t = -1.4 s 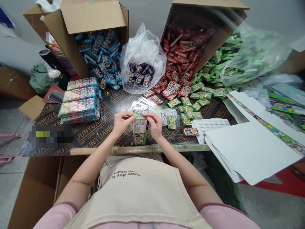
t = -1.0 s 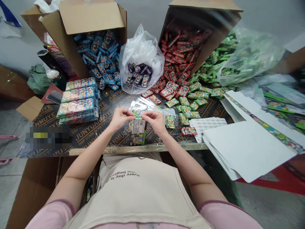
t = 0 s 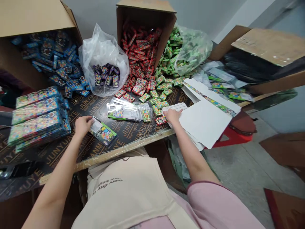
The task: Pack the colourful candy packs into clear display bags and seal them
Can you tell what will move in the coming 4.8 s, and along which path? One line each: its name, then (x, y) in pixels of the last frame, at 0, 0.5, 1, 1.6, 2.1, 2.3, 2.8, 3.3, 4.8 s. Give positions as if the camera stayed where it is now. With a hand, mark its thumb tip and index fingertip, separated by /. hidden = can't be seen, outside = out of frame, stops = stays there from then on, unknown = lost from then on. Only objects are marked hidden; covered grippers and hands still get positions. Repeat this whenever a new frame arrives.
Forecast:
filled clear display bag: (103, 132) (96, 129) stops
white sticker sheet: (174, 112) (154, 98) (112, 118) (118, 119) (121, 135) (125, 137) (133, 138) (135, 136) (134, 135)
red candy pack: (161, 120) (161, 120) (161, 120) (161, 120) (161, 120) (161, 120) (157, 120) (138, 128) (133, 130)
left hand: (97, 120)/(94, 120) (115, 125)/(116, 122) (111, 123)/(111, 119) (115, 126)/(114, 126) (118, 128)/(114, 128) (120, 127)/(117, 128) (124, 127)/(123, 129) (128, 125)/(127, 127) (127, 127)/(126, 124)
right hand: (164, 112)/(169, 114) (152, 112)/(148, 111) (125, 127)/(125, 115) (126, 126)/(127, 124) (130, 125)/(132, 125) (132, 123)/(135, 124) (154, 121)/(159, 114) (137, 130)/(140, 121) (131, 126)/(128, 128)

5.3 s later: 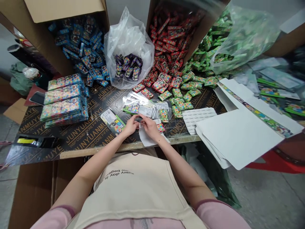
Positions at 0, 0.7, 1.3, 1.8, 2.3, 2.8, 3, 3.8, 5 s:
filled clear display bag: (113, 122) (118, 126) (125, 127) (129, 128) (129, 128) (127, 130) (127, 130) (119, 110) (115, 132)
left hand: (139, 125)/(141, 117) (109, 112)/(108, 112) (125, 110)/(121, 111) (127, 113)/(125, 113) (128, 115)/(130, 116) (127, 116)/(126, 116) (129, 115)/(126, 117) (108, 122)/(105, 115) (117, 117)/(117, 118)
right hand: (143, 122)/(138, 115) (139, 120)/(144, 108) (126, 105)/(135, 87) (131, 106)/(139, 87) (137, 105)/(146, 84) (127, 112)/(126, 92) (126, 112)/(125, 92) (136, 105)/(147, 96) (123, 114)/(129, 97)

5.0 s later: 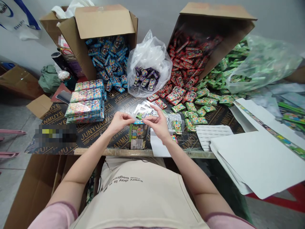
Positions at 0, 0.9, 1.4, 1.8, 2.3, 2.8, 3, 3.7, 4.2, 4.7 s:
filled clear display bag: (138, 135) (142, 136) (143, 135) (139, 136) (136, 137) (135, 135) (113, 129) (89, 130) stops
clear display bag with green header: hidden hidden hidden hidden hidden hidden (147, 117) (144, 114) (144, 114) (138, 113)
left hand: (136, 122)/(135, 122) (138, 127)/(138, 127) (138, 126)/(139, 129) (137, 125)/(138, 127) (140, 127)/(138, 127) (133, 134)/(132, 130) (108, 136)/(110, 131) (99, 134)/(101, 130) (140, 110)/(136, 111) (134, 107)/(134, 104)
right hand: (143, 120)/(149, 105) (148, 126)/(153, 113) (150, 123)/(149, 113) (138, 121)/(143, 124) (136, 122)/(140, 124) (147, 115)/(146, 113) (154, 118)/(155, 115) (146, 121)/(146, 107) (145, 122)/(145, 108) (139, 107)/(142, 97)

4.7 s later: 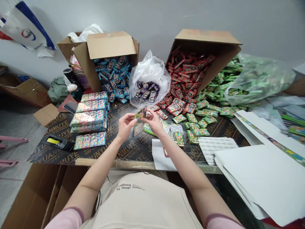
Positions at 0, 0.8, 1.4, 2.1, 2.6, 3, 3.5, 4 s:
clear display bag with green header: (139, 123) (139, 138) (135, 143) (133, 146) (133, 142) (139, 135) (139, 144) (143, 144)
left hand: (135, 118)/(135, 115) (134, 129)/(147, 131) (136, 147)/(141, 131) (135, 139)/(139, 139) (132, 133)/(130, 138) (137, 140)/(135, 136) (133, 131)/(138, 132) (144, 141)/(144, 137)
right hand: (140, 118)/(143, 108) (144, 124)/(145, 117) (138, 141)/(143, 136) (140, 130)/(142, 121) (135, 140)/(136, 134) (140, 137)/(139, 133) (146, 127)/(144, 127) (149, 137)/(148, 134)

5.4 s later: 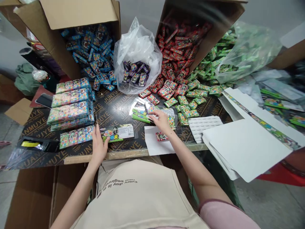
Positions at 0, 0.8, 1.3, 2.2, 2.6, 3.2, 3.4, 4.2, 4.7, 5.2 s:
clear display bag with green header: (118, 133) (119, 130) (118, 131) (110, 131) (121, 133) (119, 134) (120, 133) (117, 135) stops
bunch of blue candy packs: hidden (98, 82) (109, 99) (124, 104) stops
blue candy pack: hidden hidden hidden (127, 127) (139, 128) (143, 127) (140, 129) (138, 133) hidden hidden
left hand: (108, 135)/(99, 124) (133, 137)/(131, 120) (132, 137)/(130, 120) (124, 126)/(126, 125) (124, 139)/(124, 120) (127, 141)/(127, 124) (127, 141)/(125, 119) (123, 144)/(124, 117) (125, 139)/(119, 115) (126, 140)/(123, 121)
right hand: (149, 115)/(147, 114) (97, 88)/(93, 77) (113, 100)/(109, 96) (128, 134)/(123, 117) (137, 135)/(137, 120) (140, 134)/(144, 117) (138, 138)/(140, 121) (138, 143)/(136, 122) (135, 137)/(136, 121) (152, 100)/(154, 96)

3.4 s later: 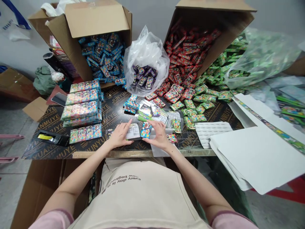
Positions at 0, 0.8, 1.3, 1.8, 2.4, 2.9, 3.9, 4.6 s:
red candy pack: (159, 102) (159, 102) (159, 102) (158, 101) (144, 123) (150, 123) hidden (148, 129)
purple candy pack: hidden hidden hidden hidden hidden (141, 87) (143, 128) (131, 129)
left hand: (132, 140)/(131, 119) (128, 142)/(131, 117) (131, 138)/(126, 114) (131, 140)/(129, 121) (147, 123)/(144, 122) (136, 110)/(134, 107) (126, 141)/(127, 121) (125, 141)/(124, 120)
right hand: (144, 138)/(147, 122) (143, 142)/(143, 123) (141, 137)/(142, 121) (158, 103)/(161, 99) (145, 94)/(145, 88) (139, 93)/(141, 80) (145, 136)/(143, 122) (148, 134)/(148, 118)

